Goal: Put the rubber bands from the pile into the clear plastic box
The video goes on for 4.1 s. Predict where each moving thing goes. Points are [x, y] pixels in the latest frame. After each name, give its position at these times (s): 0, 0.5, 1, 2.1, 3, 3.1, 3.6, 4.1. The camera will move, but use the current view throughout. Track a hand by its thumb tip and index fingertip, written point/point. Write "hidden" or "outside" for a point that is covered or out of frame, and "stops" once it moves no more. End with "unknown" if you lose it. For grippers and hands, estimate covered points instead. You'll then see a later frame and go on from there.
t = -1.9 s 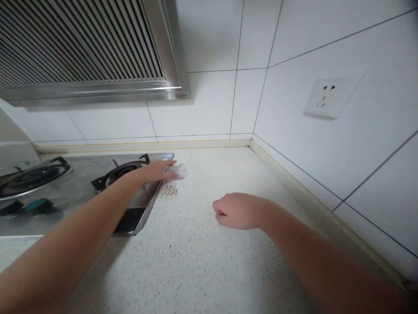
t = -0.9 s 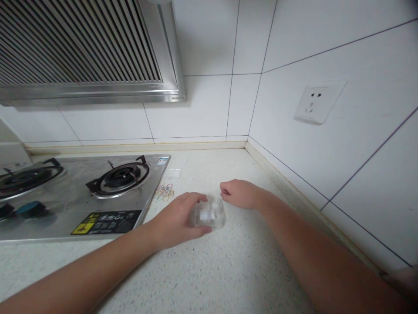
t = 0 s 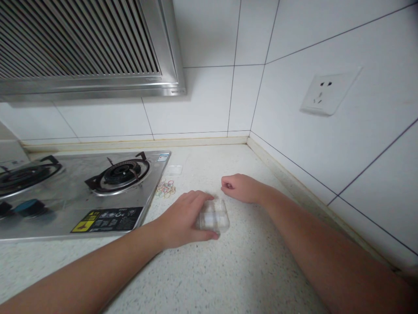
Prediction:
left hand: [216, 240]/[215, 201] [214, 243]/[216, 202] [192, 186]/[190, 170] [178, 174]/[176, 162] [204, 193]/[204, 198] [203, 192]/[204, 197] [209, 218]/[206, 204] [207, 239]/[205, 204]
right hand: [224, 189]/[228, 192] [224, 189]/[228, 191] [224, 189]/[227, 191] [223, 187]/[226, 190] [224, 190]/[227, 191] [224, 189]/[227, 191] [217, 202]/[218, 204] [217, 200]/[219, 203]

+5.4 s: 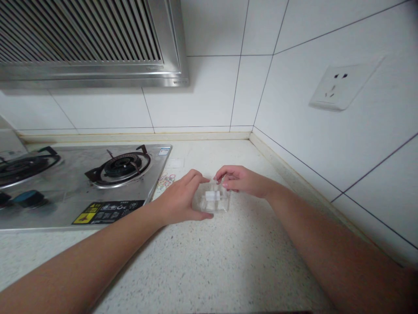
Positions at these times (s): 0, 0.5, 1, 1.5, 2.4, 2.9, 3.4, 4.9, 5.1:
left hand: [210, 218]/[210, 184] [214, 226]/[211, 192] [215, 224]/[211, 195] [212, 227]/[212, 193] [166, 178]/[168, 177] [166, 178]/[166, 179] [166, 178]/[164, 178] [210, 184]/[209, 192] [209, 184]/[208, 192]
right hand: [222, 186]/[216, 181] [220, 184]/[217, 187] [222, 186]/[221, 190] [226, 186]/[227, 190] [225, 186]/[227, 189] [225, 187]/[226, 189] [225, 187]/[226, 189] [214, 187]/[216, 190] [213, 188]/[215, 191]

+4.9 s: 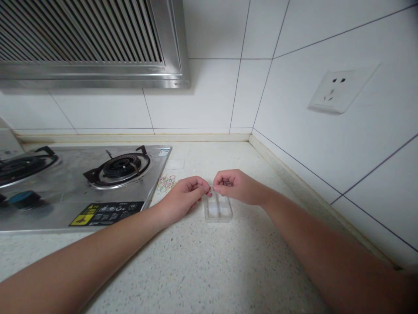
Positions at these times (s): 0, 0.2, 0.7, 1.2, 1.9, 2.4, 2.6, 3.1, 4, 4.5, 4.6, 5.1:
pink rubber band: [212, 188] [212, 188] [211, 188] [212, 187] [211, 188] [210, 199] stops
left hand: [211, 186]/[209, 193] [210, 186]/[208, 193] [209, 186]/[207, 196] [207, 185]/[206, 195] [205, 187]/[204, 195] [203, 187]/[201, 195] [203, 188]/[203, 195] [202, 194]/[203, 199] [164, 174]/[163, 174] [165, 181]/[166, 180] stops
right hand: [214, 189]/[216, 192] [214, 189]/[216, 192] [214, 187]/[217, 190] [214, 186]/[216, 189] [214, 186]/[216, 190] [214, 197]/[215, 199] [214, 198]/[215, 200] [219, 185]/[219, 187] [225, 185]/[225, 188] stops

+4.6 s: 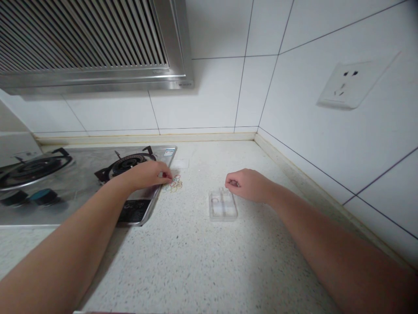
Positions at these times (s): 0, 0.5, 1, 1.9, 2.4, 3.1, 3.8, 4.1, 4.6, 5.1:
yellow rubber band: hidden hidden hidden [213, 188] [216, 186] [215, 187] [216, 187] [216, 187] [224, 192] [226, 198]
left hand: [170, 181]/[171, 181] [172, 182]/[170, 181] [177, 178]/[177, 174] [213, 184]/[211, 192] [214, 188]/[212, 195] [214, 189]/[212, 194] [213, 191]/[212, 195] stops
right hand: [229, 185]/[230, 188] [229, 186]/[230, 188] [229, 185]/[230, 187] [216, 186]/[217, 190] [218, 185]/[220, 188] [218, 186]/[220, 189] [219, 188]/[221, 190] [219, 187]/[222, 190] [227, 191]/[228, 193] [232, 198]/[231, 199]

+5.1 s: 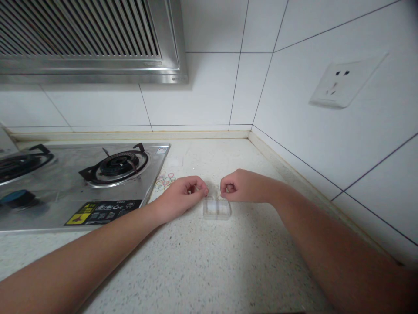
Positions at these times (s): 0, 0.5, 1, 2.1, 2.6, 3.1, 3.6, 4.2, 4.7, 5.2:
red rubber band: hidden hidden hidden hidden hidden [168, 174] [199, 182] [208, 189] stops
left hand: [208, 192]/[206, 195] [208, 192]/[207, 195] [206, 201]/[207, 203] [158, 173]/[158, 172] [159, 177]/[159, 178] [166, 172]/[164, 171] [200, 176]/[199, 182] [208, 185]/[206, 190] [206, 185]/[205, 191] [206, 190]/[207, 193]
right hand: [226, 196]/[226, 197] [224, 191]/[231, 194] [222, 188]/[223, 190] [226, 182]/[227, 185] unknown

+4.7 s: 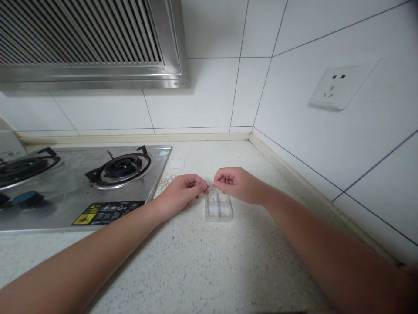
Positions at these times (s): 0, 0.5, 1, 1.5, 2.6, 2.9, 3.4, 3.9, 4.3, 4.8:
red rubber band: [208, 191] [208, 192] [208, 191] [207, 190] [210, 200] stops
yellow rubber band: [211, 187] [212, 186] [211, 186] [211, 186] [213, 189] [214, 190] [221, 190] [222, 198] stops
left hand: [207, 186]/[206, 192] [208, 191]/[208, 194] [207, 190]/[208, 193] [206, 188]/[206, 191] [205, 191]/[206, 194] [204, 191]/[206, 194] [201, 193]/[202, 194] [189, 182]/[190, 182] [166, 166]/[164, 165] [162, 176]/[165, 178]
right hand: [215, 185]/[217, 188] [215, 184]/[217, 187] [215, 185]/[216, 189] [217, 186]/[214, 180] [216, 188]/[215, 188] [216, 188]/[215, 187] [222, 185]/[221, 185] [229, 180]/[228, 180] stops

